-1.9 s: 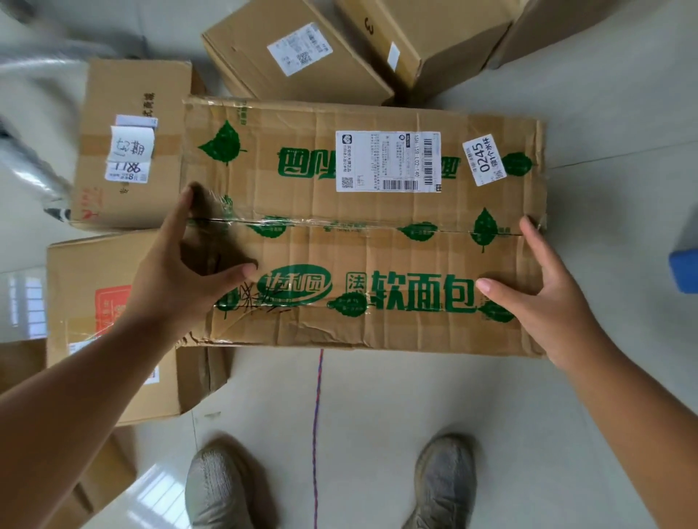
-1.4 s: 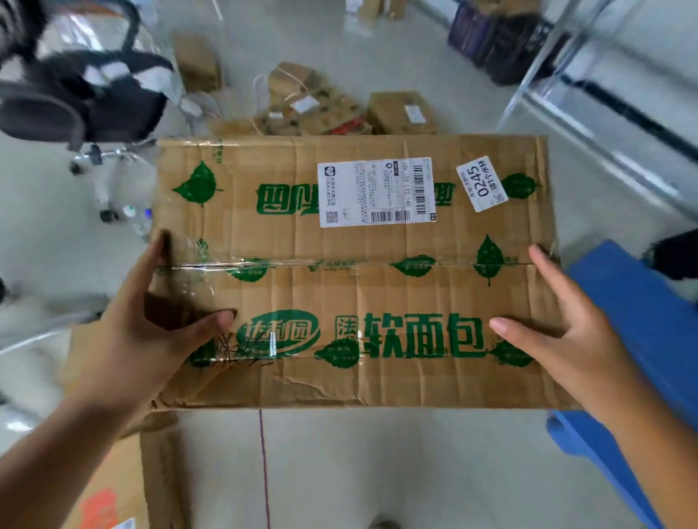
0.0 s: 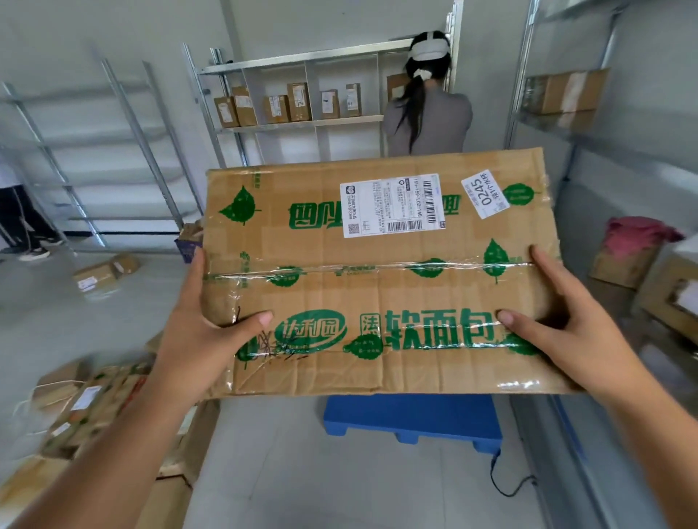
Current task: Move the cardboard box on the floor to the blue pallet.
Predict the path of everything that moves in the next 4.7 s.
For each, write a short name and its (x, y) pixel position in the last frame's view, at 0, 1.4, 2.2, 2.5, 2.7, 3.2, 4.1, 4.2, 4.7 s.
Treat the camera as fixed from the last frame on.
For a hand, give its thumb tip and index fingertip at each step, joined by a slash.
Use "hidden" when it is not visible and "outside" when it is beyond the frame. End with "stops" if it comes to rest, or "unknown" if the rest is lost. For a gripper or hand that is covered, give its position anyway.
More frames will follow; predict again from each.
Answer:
cardboard box with green lettering and leaves: (382, 273) (387, 283) (375, 359) (372, 369) (372, 369) (372, 369) (339, 376) stops
left hand: (268, 319)/(201, 251) (348, 291)/(327, 269) (347, 369)/(335, 350) (346, 377)/(333, 360) (346, 376)/(330, 359) (346, 376)/(331, 358) (323, 252)/(316, 239) (312, 239)/(302, 226) (178, 252)/(130, 237)
right hand: (502, 318)/(531, 244) (434, 301)/(451, 281) (402, 369)/(417, 360) (404, 382)/(415, 369) (403, 382)/(415, 370) (399, 379)/(414, 371) (342, 255)/(346, 235) (330, 240)/(330, 220) (236, 222)/(208, 202)

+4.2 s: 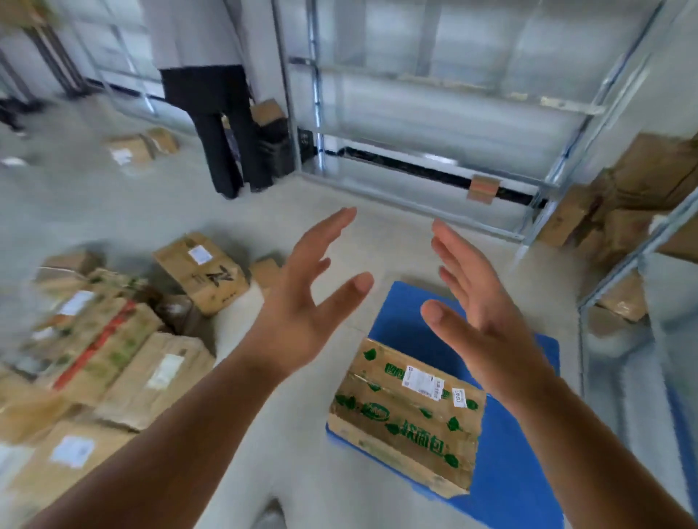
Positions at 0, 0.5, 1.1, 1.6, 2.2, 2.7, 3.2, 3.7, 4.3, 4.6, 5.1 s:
brown Joyoung cardboard box: (158, 378) (158, 378) (158, 378) (158, 378) (158, 378) (158, 378) (158, 378) (158, 378) (158, 378) (161, 390) (175, 375)

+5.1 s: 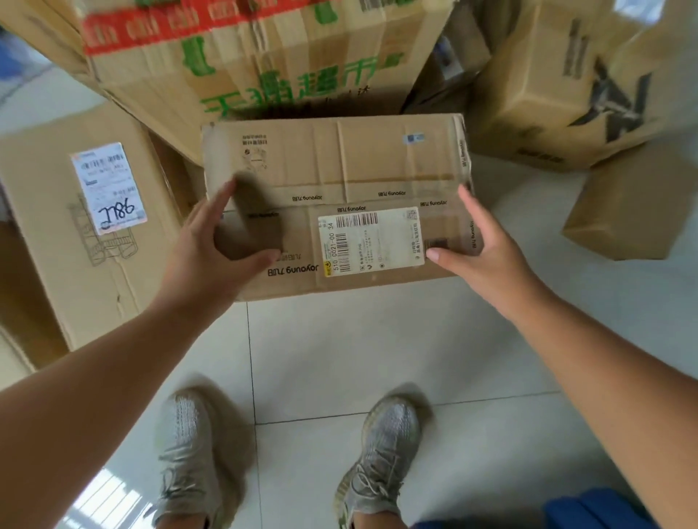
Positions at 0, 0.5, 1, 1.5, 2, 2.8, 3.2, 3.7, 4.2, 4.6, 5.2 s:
brown Joyoung cardboard box: (340, 205) outside hidden hidden hidden hidden hidden hidden outside outside outside
left hand: (282, 255)/(231, 174) (564, 166)/outside unknown

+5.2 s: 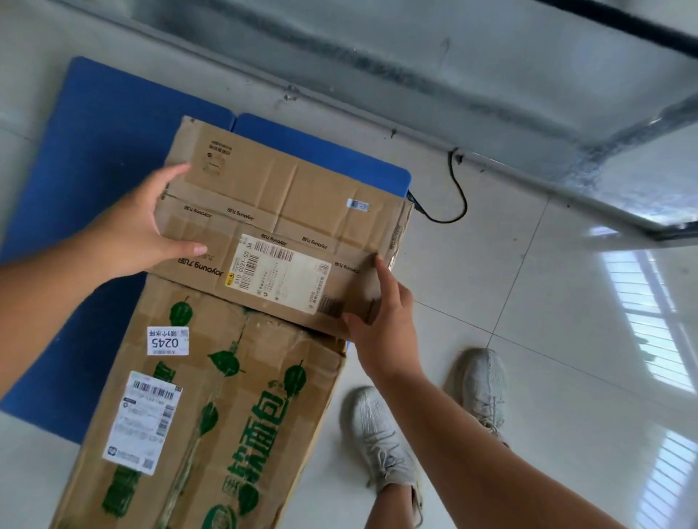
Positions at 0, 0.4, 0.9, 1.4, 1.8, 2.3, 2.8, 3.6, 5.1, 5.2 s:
left hand: (211, 253)/(197, 161) (205, 256)/(189, 166) (213, 217)/(183, 155) unknown
right hand: (354, 316)/(381, 255) (341, 311)/(368, 250) (334, 286)/(365, 217) unknown

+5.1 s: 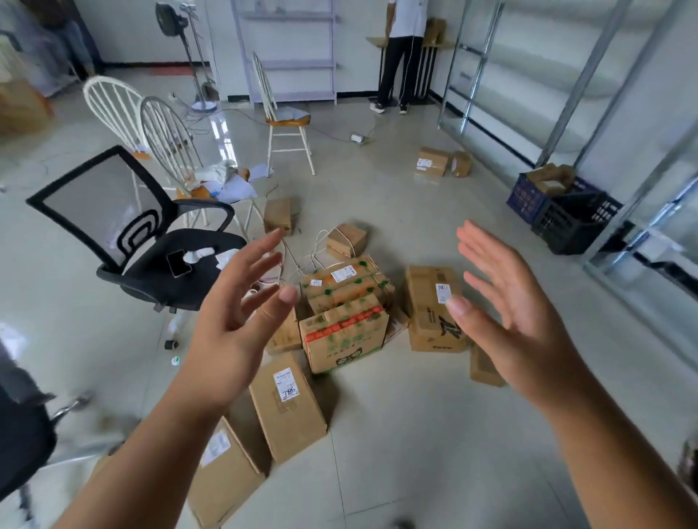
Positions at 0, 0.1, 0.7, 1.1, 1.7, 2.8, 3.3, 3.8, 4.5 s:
cardboard box with orange lettering and green leaves: (347, 284) (347, 284) (347, 284) (347, 284) (347, 284) (357, 237) (373, 152) (461, 86) outside
left hand: (292, 291)/(285, 235) (321, 246)/(309, 204) (333, 174)/(321, 165) (334, 192)/(323, 188) (330, 278)/(320, 272) (336, 262)/(321, 243) unknown
right hand: (447, 302)/(464, 228) (459, 256)/(471, 194) (411, 165)/(411, 137) (390, 173)/(387, 158) (374, 272)/(370, 260) (387, 243)/(390, 225) (416, 162)/(426, 138) (516, 112)/(556, 77) outside

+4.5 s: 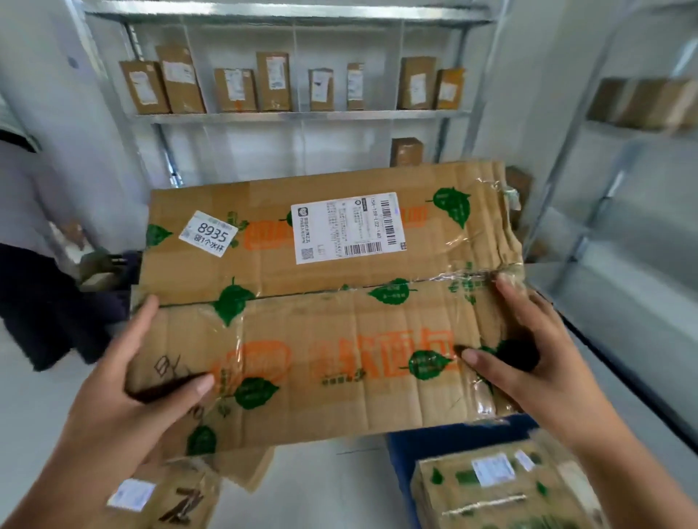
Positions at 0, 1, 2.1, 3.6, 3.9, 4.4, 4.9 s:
cardboard box with orange lettering and green leaves: (327, 300) outside outside (539, 447) (529, 467) stops
left hand: (219, 389)/(164, 291) (519, 440)/(500, 329) outside/(679, 316) (508, 492)/(465, 454) (501, 507)/(460, 469) (495, 504)/(454, 467) (492, 509)/(454, 472)
right hand: (470, 354)/(501, 272) outside outside (614, 461)/(601, 423) (601, 487)/(588, 449) (593, 489)/(583, 452) (595, 492)/(585, 455)

